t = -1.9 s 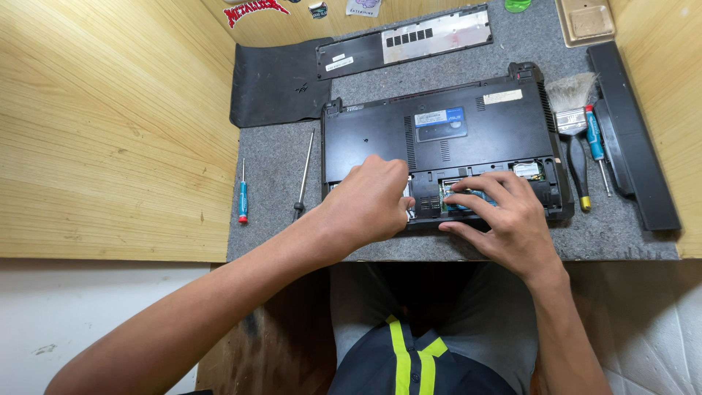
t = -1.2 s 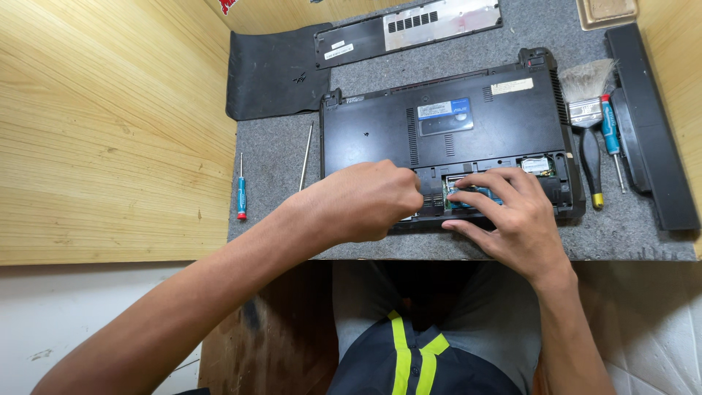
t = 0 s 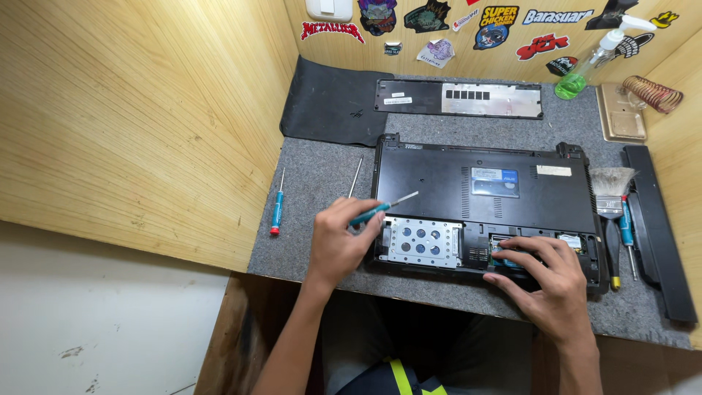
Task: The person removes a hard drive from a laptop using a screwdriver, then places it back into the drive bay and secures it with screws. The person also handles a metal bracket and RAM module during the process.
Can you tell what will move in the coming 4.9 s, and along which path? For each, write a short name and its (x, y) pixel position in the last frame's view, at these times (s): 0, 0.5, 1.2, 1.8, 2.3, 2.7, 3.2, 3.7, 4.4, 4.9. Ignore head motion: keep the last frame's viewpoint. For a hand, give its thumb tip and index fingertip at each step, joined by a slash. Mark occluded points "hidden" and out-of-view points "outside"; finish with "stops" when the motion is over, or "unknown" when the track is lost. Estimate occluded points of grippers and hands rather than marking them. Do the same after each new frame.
teal precision screwdriver with red cap: (376, 211) (382, 191) (407, 245) (396, 248) (388, 241) (394, 241) (406, 239) (428, 213) (449, 202) hidden
left hand: (384, 216)/(384, 206) (388, 195)/(389, 189) (408, 248)/(412, 242) (396, 253)/(401, 243) (388, 248)/(394, 236) (394, 248)/(400, 234) (409, 245)/(415, 235) (432, 218)/(440, 212) (457, 207)/(457, 202) (467, 206)/(467, 200)
right hand: (486, 275)/(497, 255) (484, 276)/(496, 255) (457, 244)/(466, 226) (452, 244)/(459, 233) (451, 233)/(455, 226) (456, 235)/(463, 229) (465, 233)/(470, 228) (468, 224)/(464, 214) (462, 221)/(458, 206) (483, 208)/(479, 197)

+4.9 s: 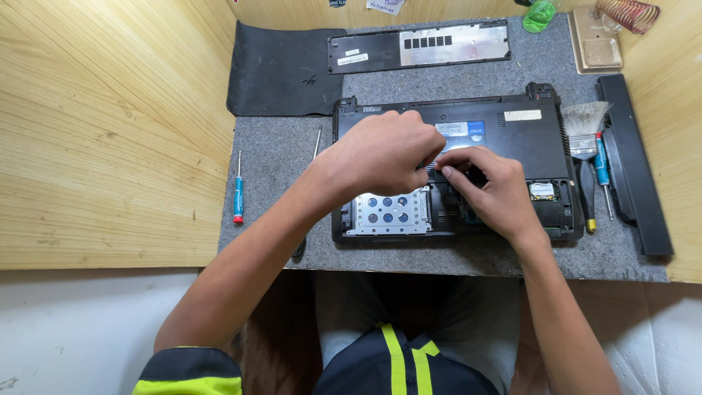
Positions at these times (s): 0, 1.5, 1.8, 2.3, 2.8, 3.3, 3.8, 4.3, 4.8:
left hand: (424, 169)/(424, 163) (442, 168)/(447, 153) (436, 169)/(450, 160) (435, 168)/(430, 165) (438, 162)/(428, 157) (434, 175)/(444, 160) (442, 163)/(442, 153) (421, 156)/(410, 162) (422, 157)/(412, 159)
right hand: (444, 168)/(437, 158) (447, 167)/(445, 162) (449, 167)/(444, 162) (435, 183)/(433, 176) stops

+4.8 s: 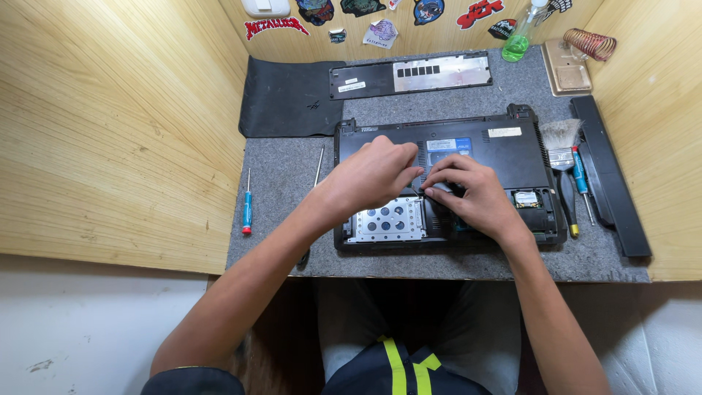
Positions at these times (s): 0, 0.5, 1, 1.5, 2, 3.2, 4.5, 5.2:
left hand: (413, 168)/(405, 170) (428, 184)/(434, 175) (435, 166)/(431, 155) (426, 170)/(420, 163) (430, 180)/(431, 172) (437, 183)/(441, 166) (429, 189)/(449, 176) (426, 185)/(431, 178)

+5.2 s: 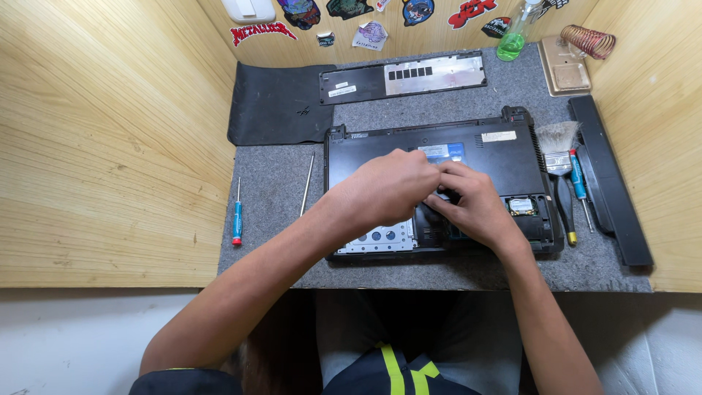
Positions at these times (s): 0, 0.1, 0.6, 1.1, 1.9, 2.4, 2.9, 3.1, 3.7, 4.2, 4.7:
teal precision screwdriver with red cap: hidden hidden hidden hidden hidden hidden hidden hidden (380, 185) (368, 231) (327, 224)
left hand: (415, 194)/(419, 187) (418, 198)/(434, 189) (406, 182)/(405, 180) (415, 188)/(404, 183) (405, 189)/(415, 190) (412, 188)/(412, 185) (402, 187)/(414, 185) (398, 188)/(406, 187) (381, 185)/(381, 183) (371, 232)/(379, 228) (320, 229)/(332, 223)
right hand: (422, 194)/(423, 192) (422, 193)/(426, 192) (420, 194)/(421, 194) (422, 195)/(419, 189) (425, 194)/(424, 191) (422, 194)/(418, 187) (421, 195)/(419, 187) (420, 194)/(415, 185) (422, 196)/(417, 187) (394, 234)/(390, 229) (365, 178)/(362, 176)

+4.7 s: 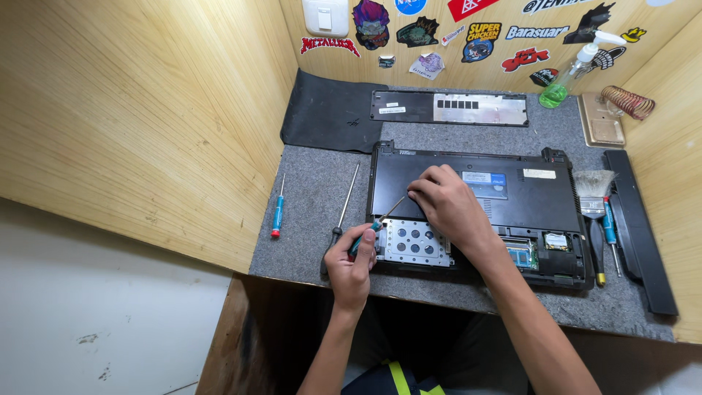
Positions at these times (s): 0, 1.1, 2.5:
teal precision screwdriver with red cap: (375, 226) (385, 234) (357, 236)
left hand: (368, 230)/(380, 226) (382, 235)/(388, 233) (356, 234)/(364, 242)
right hand: (413, 190)/(409, 188) (420, 208)/(423, 202) (401, 218)/(400, 209)

